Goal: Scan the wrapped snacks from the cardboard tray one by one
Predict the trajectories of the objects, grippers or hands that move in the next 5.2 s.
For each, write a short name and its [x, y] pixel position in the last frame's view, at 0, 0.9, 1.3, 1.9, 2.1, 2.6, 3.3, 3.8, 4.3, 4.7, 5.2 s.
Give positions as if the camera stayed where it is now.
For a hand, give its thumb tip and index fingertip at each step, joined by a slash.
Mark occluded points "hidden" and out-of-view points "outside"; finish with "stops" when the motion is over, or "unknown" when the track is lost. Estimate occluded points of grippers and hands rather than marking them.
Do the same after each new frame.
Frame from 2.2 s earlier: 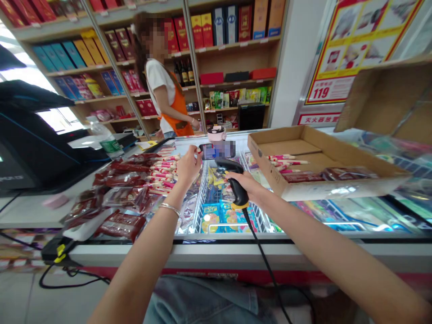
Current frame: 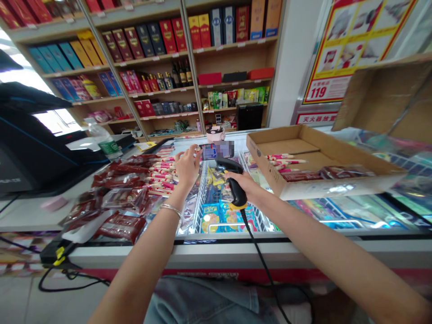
black and yellow barcode scanner: [234, 182] [348, 138] [402, 148] [268, 132] [236, 161] [238, 177] [238, 178] stops
pink and cream wrapped snack stick: [192, 154] [206, 152] [262, 152] [308, 153] [326, 154] stops
pink and cream wrapped snack stick: hidden hidden hidden hidden hidden [176, 161] [188, 158] [190, 160] stops
left hand: [200, 152]/[199, 146] [211, 157]/[210, 156] [267, 151]/[263, 150] [182, 161]/[178, 163] [182, 163]/[179, 162] [182, 160]/[180, 158] [186, 154]/[186, 147] stops
right hand: [225, 175]/[226, 175] [328, 132]/[329, 132] [386, 142]/[378, 147] [259, 128]/[259, 131] [227, 155]/[228, 156] [228, 170]/[231, 169] [228, 171]/[230, 170] [229, 174]/[234, 172] stops

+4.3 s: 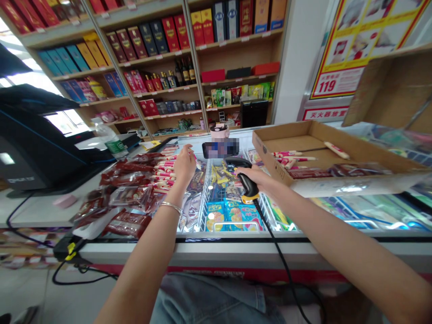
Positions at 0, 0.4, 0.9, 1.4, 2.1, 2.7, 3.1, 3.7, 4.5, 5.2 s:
black and yellow barcode scanner: [245, 177] [245, 177] [245, 177] [249, 163] [404, 136] [237, 145] [234, 169] stops
pink and cream wrapped snack stick: [195, 159] [195, 159] [195, 158] [197, 150] [271, 149] hidden hidden hidden hidden hidden
pink and cream wrapped snack stick: hidden hidden hidden hidden hidden hidden hidden [176, 161] [187, 156] [194, 162]
left hand: [191, 153]/[192, 147] [192, 154]/[192, 147] [193, 152]/[193, 146] [198, 151]/[199, 146] [271, 145]/[271, 143] [179, 160]/[178, 162] unknown
right hand: [234, 171]/[239, 171] [234, 171]/[238, 170] [234, 171]/[238, 171] [239, 157]/[242, 155] [395, 131]/[396, 133] [231, 139]/[233, 140] [227, 164]/[229, 164] [227, 162]/[230, 161] [233, 155]/[236, 157] [231, 157]/[235, 160]

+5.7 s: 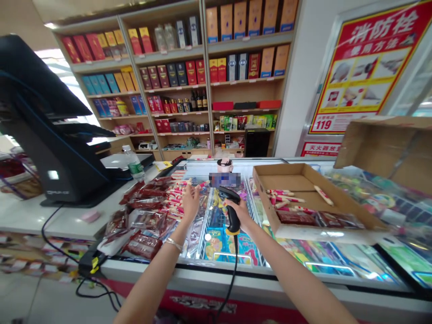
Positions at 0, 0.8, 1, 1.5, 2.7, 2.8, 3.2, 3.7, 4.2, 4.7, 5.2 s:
black and yellow barcode scanner: [231, 208] [232, 209] [232, 209] [239, 202] hidden hidden hidden hidden [235, 206] stops
pink and cream wrapped snack stick: hidden hidden hidden hidden hidden hidden hidden hidden hidden [182, 183] [191, 184]
left hand: [198, 186]/[197, 188] [192, 188]/[190, 187] [193, 188]/[191, 188] [197, 187]/[196, 187] outside/[283, 314] outside/[270, 309] [121, 317]/[125, 321] [129, 287]/[135, 284] [174, 186]/[178, 187] [181, 187]/[182, 188] [197, 183]/[194, 181]
right hand: [225, 200]/[230, 198] [223, 203]/[231, 198] [225, 202]/[232, 198] [233, 196]/[239, 187] unknown

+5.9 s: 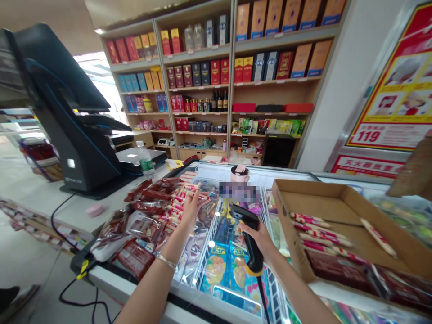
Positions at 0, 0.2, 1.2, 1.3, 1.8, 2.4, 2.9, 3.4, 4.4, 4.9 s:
black and yellow barcode scanner: [250, 234] [250, 235] [250, 235] [249, 235] [288, 230] outside outside [256, 233] [252, 239] [254, 240]
pink and cream wrapped snack stick: [196, 192] [198, 193] [204, 196] [203, 196] [211, 198] [294, 219] hidden hidden hidden hidden
pink and cream wrapped snack stick: hidden hidden hidden hidden hidden hidden hidden [190, 190] [207, 197] [208, 197]
left hand: [197, 191]/[198, 190] [203, 193]/[198, 189] [209, 198]/[203, 193] [209, 198]/[204, 194] [215, 200]/[213, 196] [296, 222]/[298, 218] [216, 194]/[221, 191] [192, 198]/[190, 197] [210, 194]/[210, 189] [209, 195]/[212, 190]
right hand: [240, 224]/[244, 220] [240, 224]/[245, 220] [240, 224]/[246, 220] [240, 224]/[246, 220] [280, 222]/[285, 212] outside outside [248, 222]/[249, 216] [242, 229]/[243, 228] [244, 230]/[246, 231]

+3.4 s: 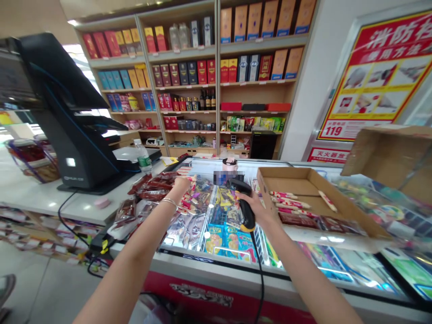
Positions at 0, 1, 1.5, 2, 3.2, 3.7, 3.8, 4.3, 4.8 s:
black and yellow barcode scanner: [244, 202] [242, 210] [243, 211] [278, 198] [283, 179] [243, 202] [245, 202] [249, 200] [243, 207]
pink and cream wrapped snack stick: [188, 180] [205, 183] [205, 182] [213, 182] hidden hidden hidden hidden hidden
pink and cream wrapped snack stick: hidden hidden hidden hidden hidden hidden hidden [201, 187] [210, 185]
left hand: [191, 187]/[189, 186] [207, 180]/[207, 176] [206, 180]/[208, 177] [220, 184]/[215, 183] unknown
right hand: [238, 194]/[239, 192] [234, 204]/[234, 204] [235, 205]/[237, 206] [271, 192]/[272, 192] [276, 172]/[276, 172] [236, 195]/[236, 196] [239, 194]/[239, 196] [244, 193]/[246, 196] [236, 201]/[239, 199]

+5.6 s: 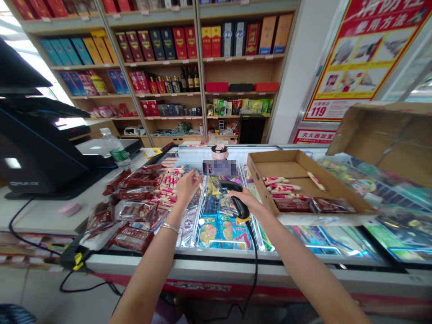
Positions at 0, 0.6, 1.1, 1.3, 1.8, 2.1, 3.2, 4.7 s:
black and yellow barcode scanner: [237, 200] [325, 166] [358, 182] [351, 173] [239, 187] [240, 194] [236, 200] [245, 187]
pink and cream wrapped snack stick: [198, 179] [221, 166] [271, 181] hidden hidden hidden hidden hidden
pink and cream wrapped snack stick: hidden hidden hidden hidden hidden [180, 179] [190, 171] hidden
left hand: [202, 176]/[196, 180] [219, 170]/[216, 168] [257, 173]/[255, 172] [204, 165]/[203, 165] [188, 181]/[181, 179] [184, 181]/[181, 180] [188, 172]/[190, 167] unknown
right hand: [229, 194]/[232, 193] [315, 161]/[317, 159] [346, 175]/[347, 176] [343, 165]/[341, 168] [232, 180]/[234, 178] [235, 185]/[237, 186] [227, 194]/[231, 191] [237, 181]/[241, 176]

